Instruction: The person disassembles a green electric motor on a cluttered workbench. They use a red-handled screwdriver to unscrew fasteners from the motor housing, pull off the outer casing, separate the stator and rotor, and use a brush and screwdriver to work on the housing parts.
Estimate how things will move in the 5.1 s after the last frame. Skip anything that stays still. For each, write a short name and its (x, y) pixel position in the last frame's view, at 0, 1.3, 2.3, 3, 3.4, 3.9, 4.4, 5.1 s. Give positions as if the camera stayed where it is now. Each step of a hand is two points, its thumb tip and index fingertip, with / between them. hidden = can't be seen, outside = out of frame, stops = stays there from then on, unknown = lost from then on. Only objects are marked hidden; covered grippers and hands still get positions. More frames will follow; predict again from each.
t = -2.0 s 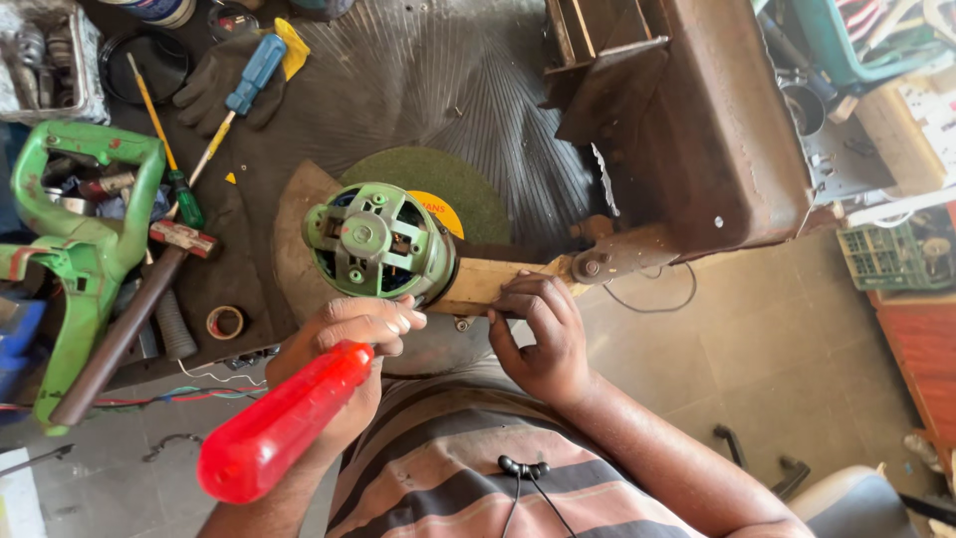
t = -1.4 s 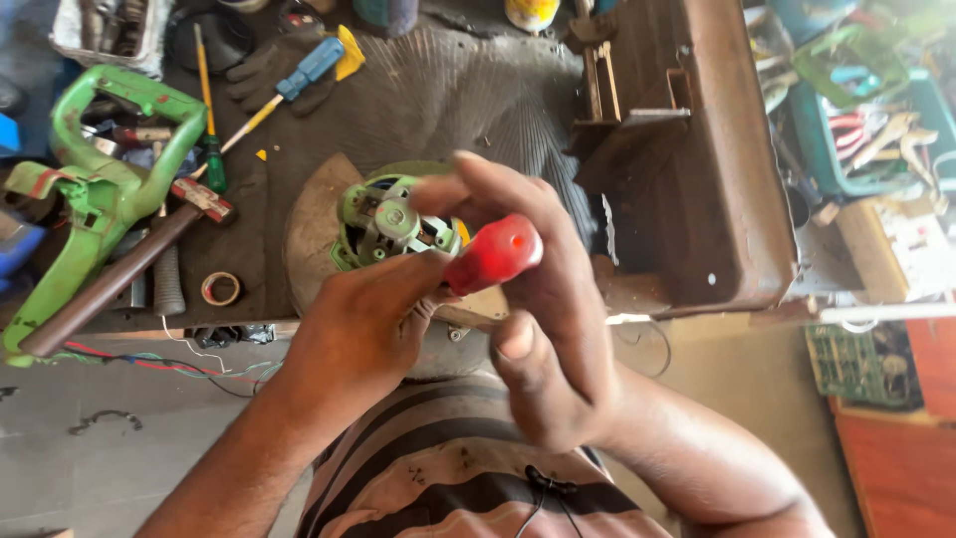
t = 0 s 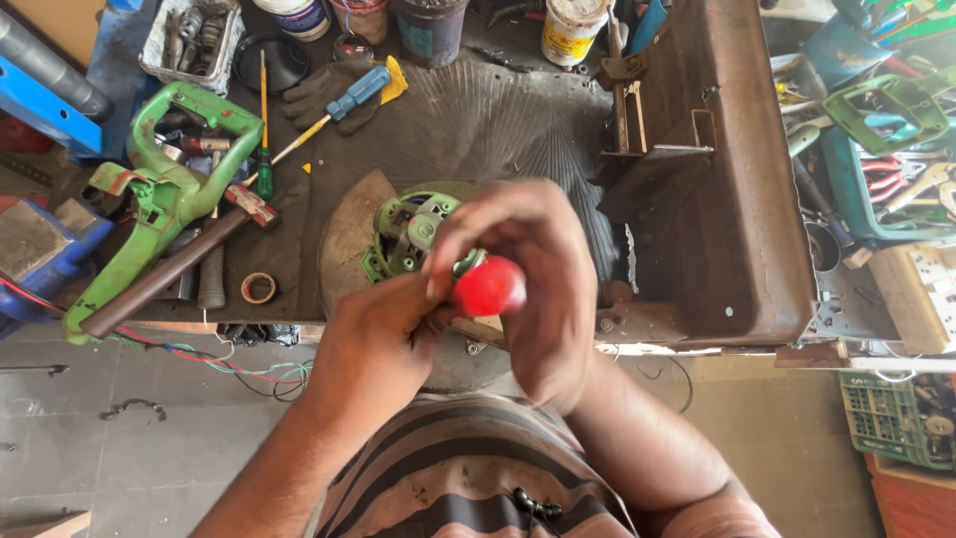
red-handled screwdriver: (487, 287) (457, 318) (436, 314) (458, 380) (498, 405) (72, 240) (284, 196) (46, 266)
left hand: (452, 315)/(452, 292) (448, 318)/(434, 300) (451, 315)/(434, 300) (476, 340)/(457, 315) (469, 340)/(466, 318) (299, 297)/(315, 290) (262, 294)/(291, 282) (251, 297)/(248, 271)
right hand: (529, 278)/(474, 210) (449, 333)/(451, 307) (441, 324)/(453, 306) (512, 300)/(527, 287) (469, 353)/(481, 318) (490, 332)/(505, 328) (487, 149)/(496, 144) (613, 208)/(617, 211)

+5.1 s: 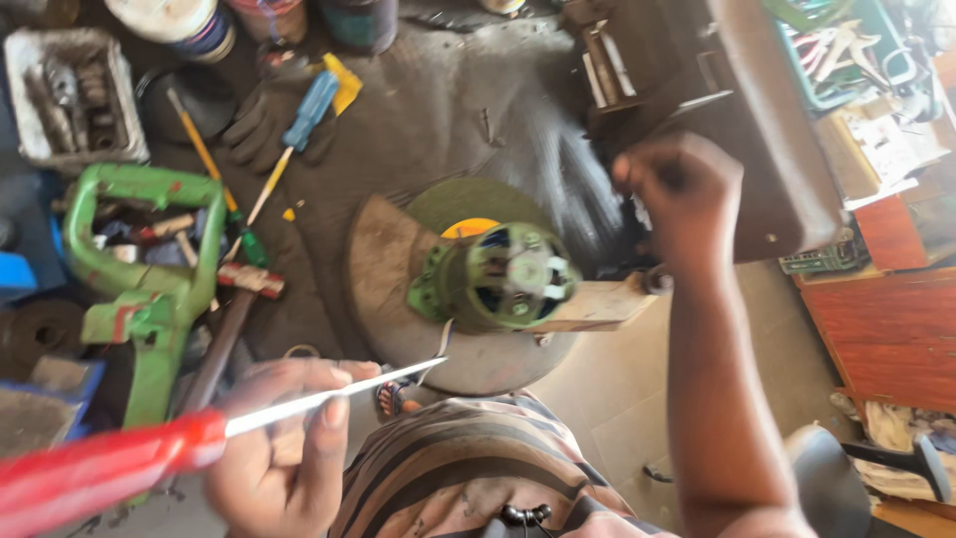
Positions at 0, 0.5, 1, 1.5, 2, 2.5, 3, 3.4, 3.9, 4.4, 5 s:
red-handled screwdriver: (105, 471) (596, 189) (561, 171) (548, 163) (538, 153) (535, 180) (617, 198) (724, 221) hidden hidden hidden
left hand: (328, 394)/(315, 370) (625, 241)/(612, 231) (590, 222)/(577, 217) (586, 222)/(569, 218) (574, 219)/(561, 208) (570, 238)/(566, 227) (563, 257)/(569, 234) (527, 216)/(547, 142) (701, 240)/(757, 175) (645, 210)/(635, 183) (651, 208)/(695, 164)
right hand: (626, 165)/(631, 167) (604, 246)/(605, 233) (601, 249)/(596, 240) (599, 248)/(592, 238) (599, 245)/(590, 236) (628, 224)/(626, 180) (648, 176)/(616, 203) (665, 129)/(626, 147) (548, 242)/(535, 174) (537, 232)/(508, 198) (532, 222)/(514, 135)

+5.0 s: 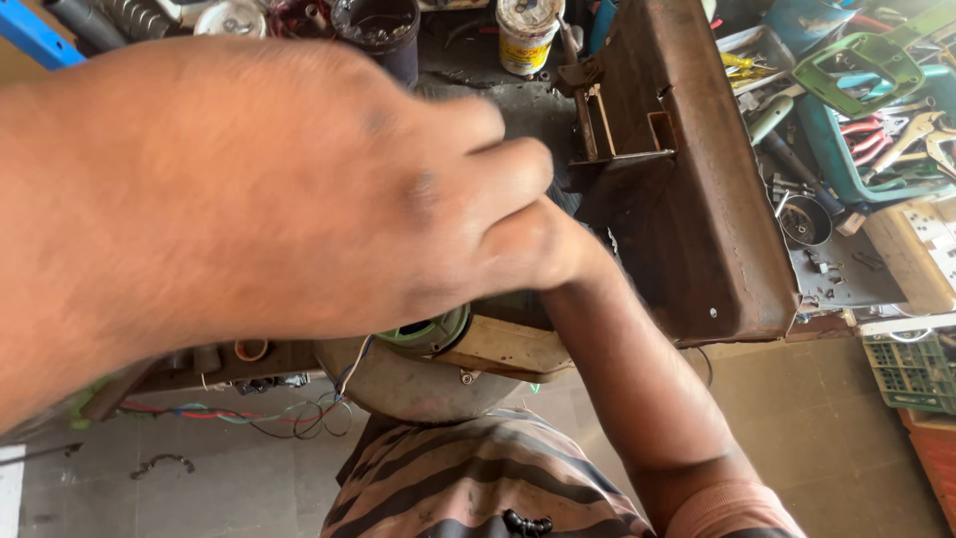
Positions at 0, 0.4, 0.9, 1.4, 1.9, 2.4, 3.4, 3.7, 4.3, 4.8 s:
red-handled screwdriver: hidden hidden hidden (440, 224) (434, 232) (427, 177) (451, 172) (431, 177) (428, 158) (433, 168)
left hand: (444, 221)/(466, 179) (439, 193)/(459, 145) (414, 197)/(458, 153) (448, 199)/(317, 166) (476, 170)/(404, 134) (466, 268)/(490, 158) (474, 258)/(468, 218) (470, 261)/(459, 230) (478, 242)/(462, 223) (471, 253)/(486, 236)
right hand: (420, 241)/(426, 162) (407, 265)/(426, 193) (410, 263)/(405, 223) (438, 262)/(447, 239) (432, 272)/(437, 244) (453, 250)/(440, 243) (454, 271)/(457, 247) (452, 272)/(462, 255) (448, 281)/(467, 254) (464, 268)/(453, 246)

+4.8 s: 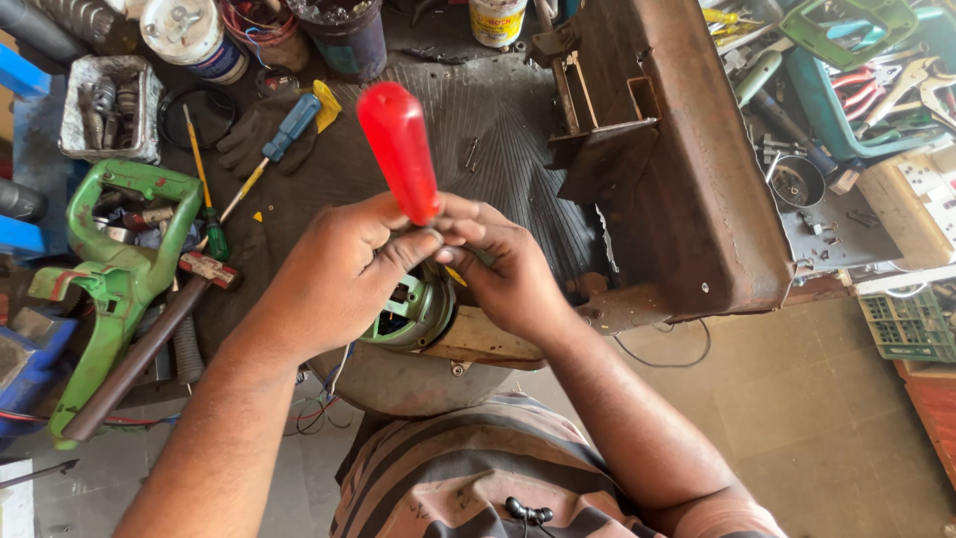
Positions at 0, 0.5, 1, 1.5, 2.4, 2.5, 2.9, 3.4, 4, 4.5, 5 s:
red-handled screwdriver: (399, 152) (410, 181) (26, 225) (101, 295) (318, 235) (311, 248) (309, 216) (330, 144) (381, 150) (403, 154) (208, 169)
left hand: (444, 240)/(459, 221) (452, 256)/(454, 232) (170, 233)/(206, 239) (99, 302)/(121, 277) (438, 266)/(446, 252) (436, 273)/(449, 250) (457, 278)/(433, 236) (441, 259)/(425, 224) (452, 243)/(455, 222) (461, 250)/(440, 184) (375, 210)/(374, 213)
right hand: (443, 255)/(430, 233) (462, 285)/(455, 264) (471, 287)/(462, 268) (471, 293)/(466, 281) (451, 300)/(446, 283) (452, 299)/(447, 284) (437, 298)/(444, 268) (411, 270)/(420, 250) (430, 272)/(434, 249) (438, 274)/(440, 235) (458, 296)/(449, 274)

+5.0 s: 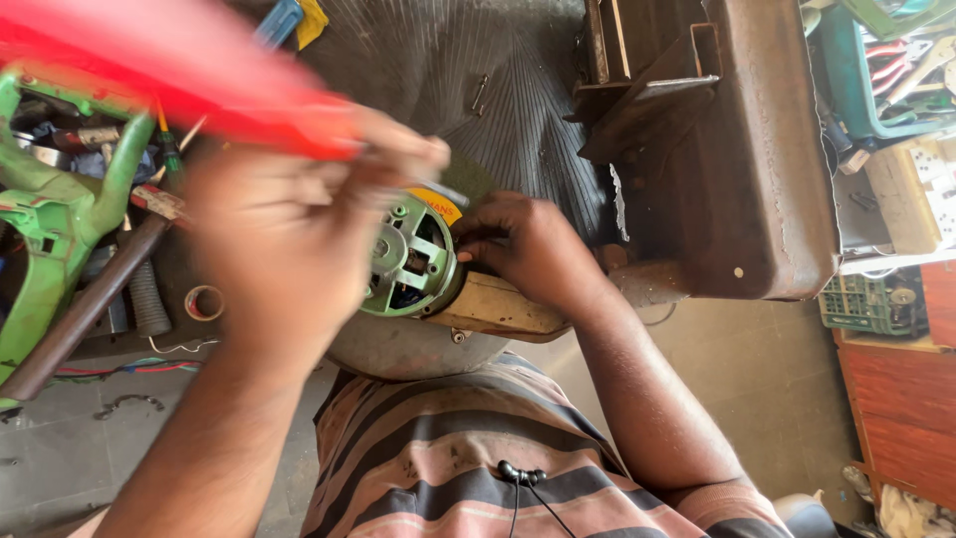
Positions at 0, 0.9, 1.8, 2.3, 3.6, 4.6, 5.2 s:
red-handled screwdriver: (179, 75) (2, 377) (146, 325) (183, 253) hidden (134, 326) (244, 296)
left hand: (407, 154)/(401, 156) (221, 308)/(222, 297) (275, 294)/(289, 272) (289, 290)/(278, 271) (353, 292)/(348, 268) (201, 387)/(176, 206) (320, 370)/(236, 236)
right hand: (464, 256)/(456, 230) (488, 243)/(475, 222) (519, 101)/(528, 84) (528, 245)/(541, 232) outside/(188, 333) outside/(229, 328) (294, 298)/(314, 241)

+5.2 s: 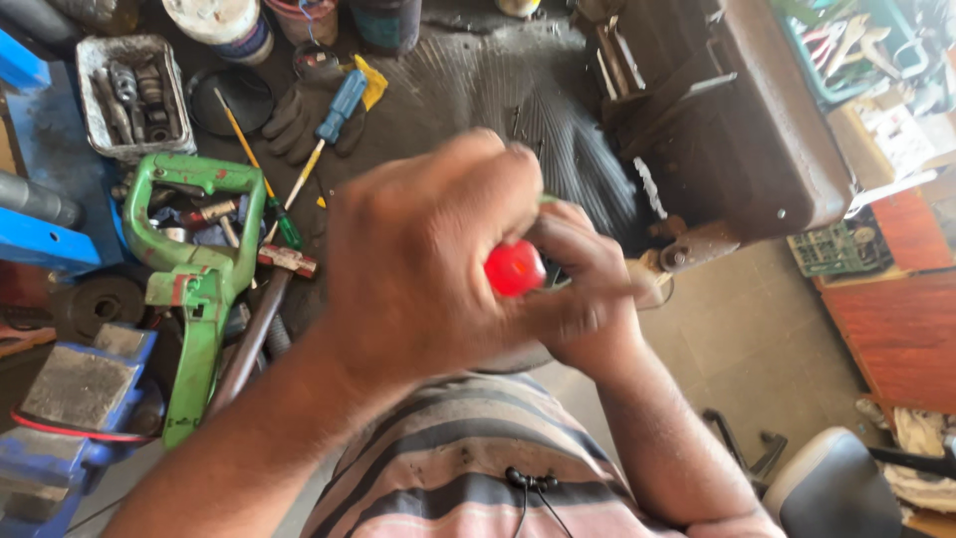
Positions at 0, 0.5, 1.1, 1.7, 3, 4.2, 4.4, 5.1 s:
red-handled screwdriver: (514, 269) (553, 239) (570, 231) (449, 219) (459, 255) outside outside (690, 104)
left hand: (592, 300)/(490, 233) (497, 281)/(489, 256) (506, 281)/(490, 251) (482, 270)/(473, 252) (492, 273)/(463, 258) (423, 267)/(420, 258) (377, 246)/(387, 241) (472, 226)/(482, 211)
right hand: (490, 286)/(507, 237) (491, 290)/(507, 238) (486, 278)/(469, 241) (499, 271)/(487, 246) (502, 297)/(493, 262) (712, 34)/outside outside (689, 92)/(671, 154)

